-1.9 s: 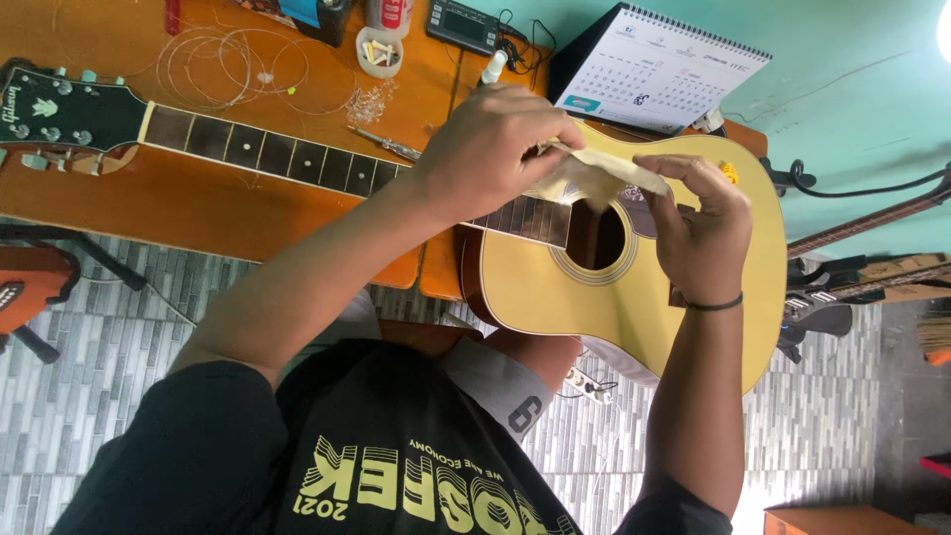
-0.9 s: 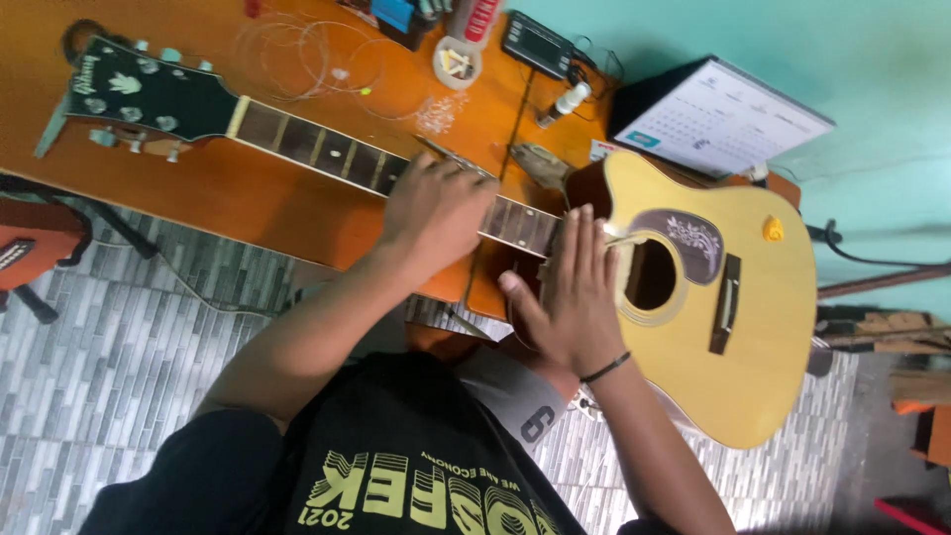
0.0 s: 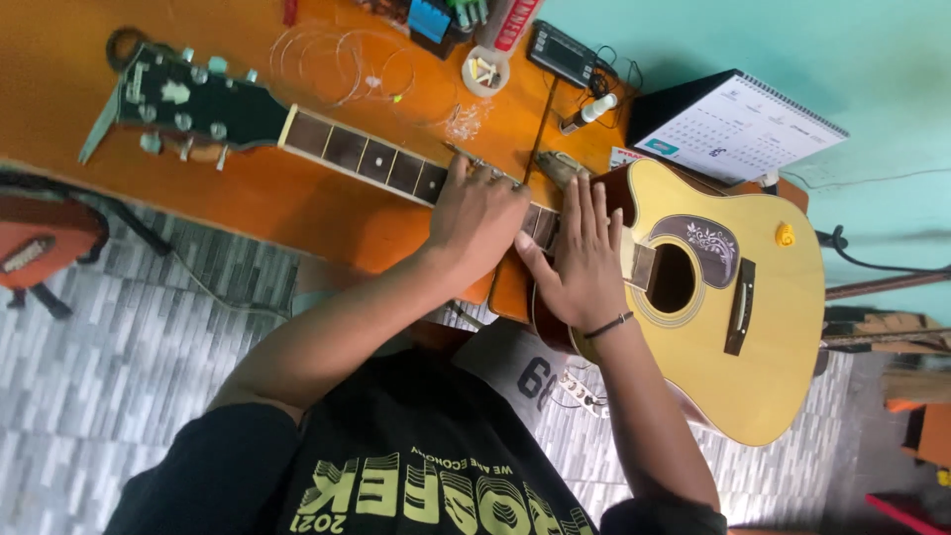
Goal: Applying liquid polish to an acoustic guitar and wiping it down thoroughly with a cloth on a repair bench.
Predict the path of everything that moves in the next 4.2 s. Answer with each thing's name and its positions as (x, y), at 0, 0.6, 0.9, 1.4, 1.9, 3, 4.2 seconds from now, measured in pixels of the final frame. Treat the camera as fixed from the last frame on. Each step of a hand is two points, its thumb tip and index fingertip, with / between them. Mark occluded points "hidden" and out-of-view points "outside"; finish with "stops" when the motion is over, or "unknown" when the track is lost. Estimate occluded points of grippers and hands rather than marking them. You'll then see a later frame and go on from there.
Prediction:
beige polishing cloth: (620, 253) (594, 261) (598, 259) (602, 255) (598, 265) (546, 249) (514, 218)
left hand: (510, 203)/(517, 206) (543, 277)/(589, 193) (657, 341)/(637, 235) (621, 318)/(608, 219) (623, 329)/(607, 237) (543, 230)/(542, 199) (596, 305)/(590, 221)
right hand: (510, 239)/(571, 180) (638, 249)/(651, 197) (649, 262)/(646, 224) (645, 253)/(654, 217) (642, 256)/(655, 220) (565, 247)/(577, 227) (611, 218)/(591, 187)

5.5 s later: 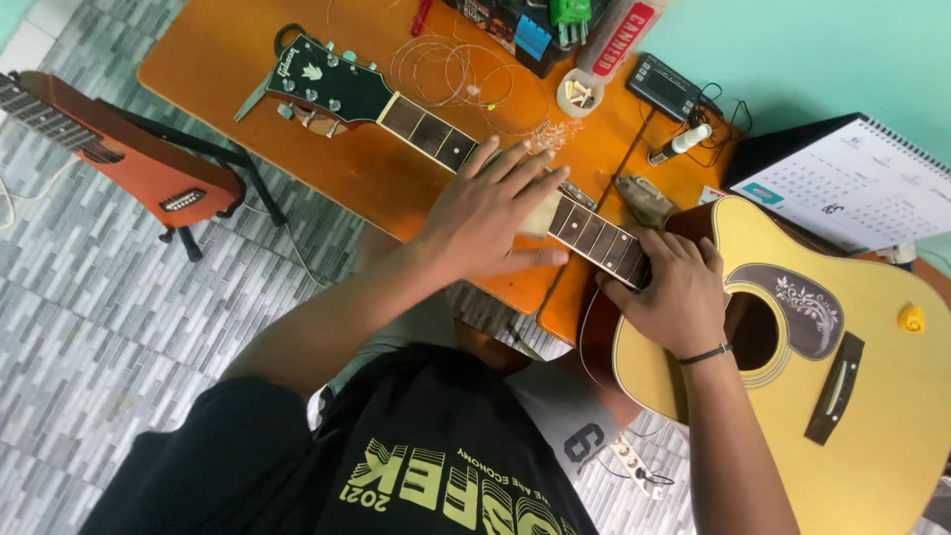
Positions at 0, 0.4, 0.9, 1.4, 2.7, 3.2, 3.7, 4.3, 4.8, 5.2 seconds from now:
beige polishing cloth: (535, 213) (506, 193) (481, 171) (480, 181) (449, 162) (411, 145) (391, 141) (400, 121) (371, 116) (362, 103)
left hand: (566, 267)/(564, 171) (545, 302)/(546, 188) (520, 272)/(513, 165) (531, 279)/(519, 160) (453, 226)/(453, 155) (430, 202)/(415, 135) (431, 216)/(391, 129) (459, 193)/(407, 92) (430, 176)/(385, 88) (407, 199)/(376, 84)
right hand: (611, 286)/(629, 234) (609, 288)/(631, 240) (609, 286)/(633, 242) (610, 288)/(632, 245) (489, 214)/(511, 174) (472, 188)/(488, 154) (470, 183)/(487, 153) (465, 185)/(485, 151) (471, 184)/(485, 159) (461, 180)/(488, 152)

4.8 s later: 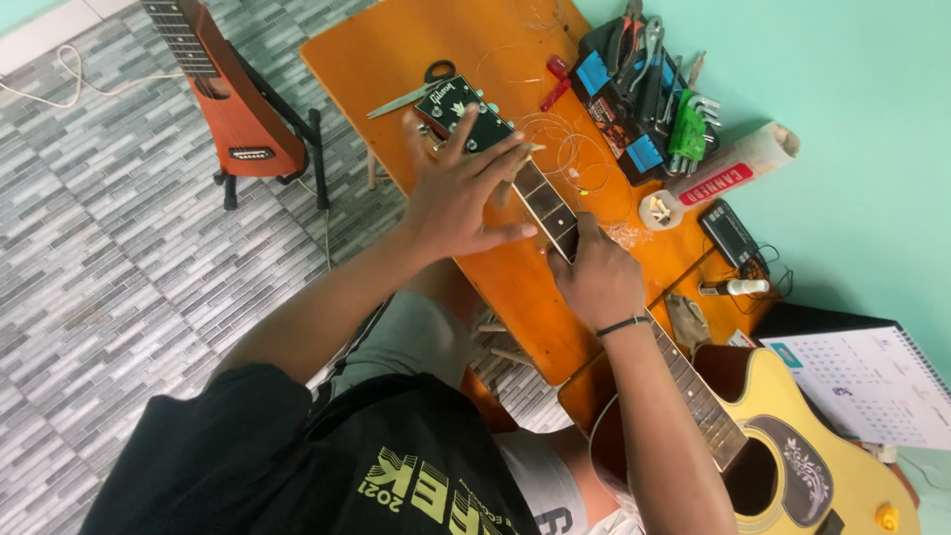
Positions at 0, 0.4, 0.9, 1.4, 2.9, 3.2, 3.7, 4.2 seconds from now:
beige polishing cloth: (508, 171) (510, 159) (498, 148) (507, 150) (468, 146) (477, 136) (474, 132) (476, 123)
left hand: (539, 239)/(526, 152) (515, 251)/(524, 147) (518, 243)/(509, 121) (530, 252)/(519, 125) (479, 242)/(477, 118) (497, 221)/(498, 104) (521, 224)/(470, 103) (519, 216)/(470, 86)

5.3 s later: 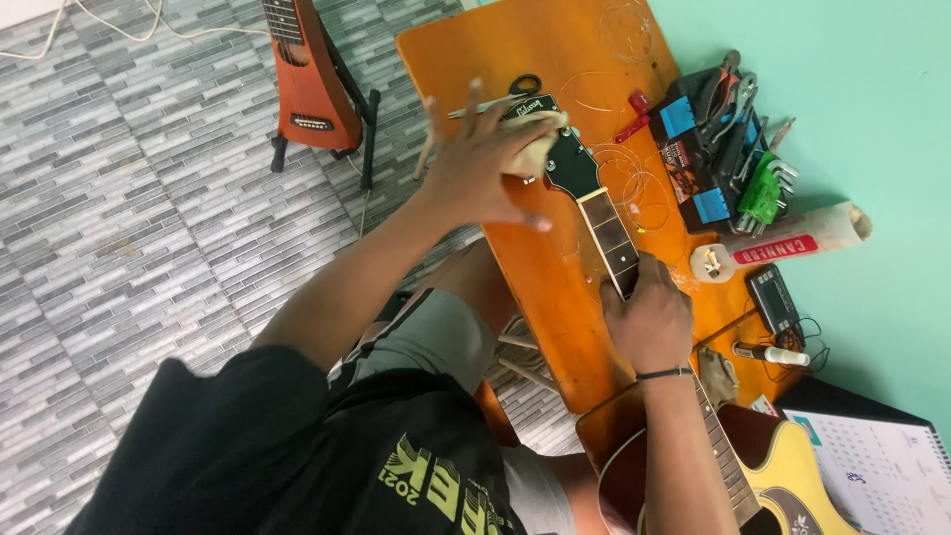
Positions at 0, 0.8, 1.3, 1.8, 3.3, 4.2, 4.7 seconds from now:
beige polishing cloth: (532, 144) (546, 117) (529, 121) (516, 137) (555, 122) (519, 154) (592, 171)
left hand: (550, 232)/(553, 122) (554, 220)/(559, 98) (534, 228)/(557, 95) (544, 243)/(524, 117) (543, 245)/(567, 123) (556, 242)/(571, 148) (545, 250)/(602, 182)
right hand: (606, 281)/(633, 273) (569, 200)/(601, 178) (571, 204)/(603, 180) (570, 199)/(600, 181) (572, 200)/(603, 181) (572, 207)/(598, 182) (631, 235)/(651, 175)

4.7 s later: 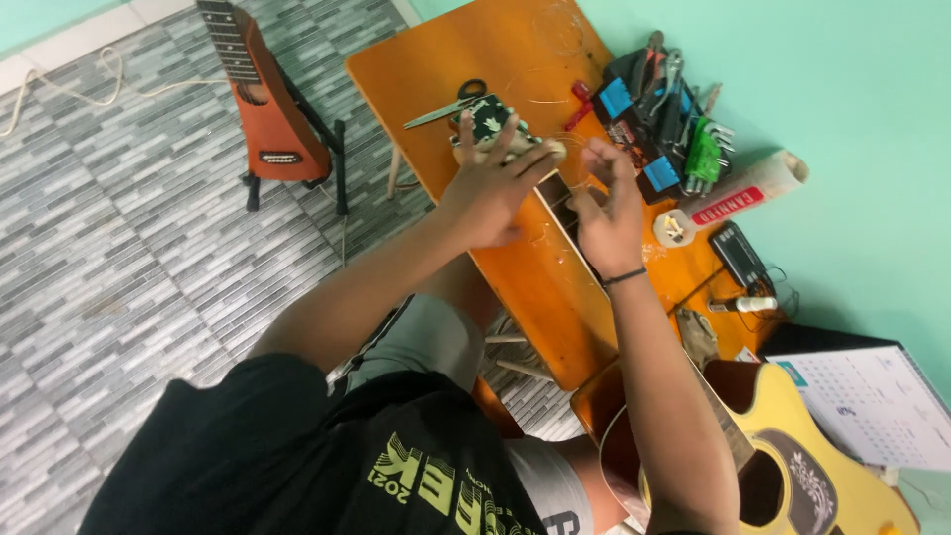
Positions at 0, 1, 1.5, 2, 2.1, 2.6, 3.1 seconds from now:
beige polishing cloth: (541, 153) (551, 382) (549, 406) (541, 448) (531, 471) (537, 527) (545, 335)
left hand: (511, 234)/(551, 161) (554, 387)/(557, 372) (546, 414)/(548, 398) (538, 458)/(544, 451) (533, 481)/(551, 468) (545, 517)/(551, 504) (564, 312)/(571, 297)

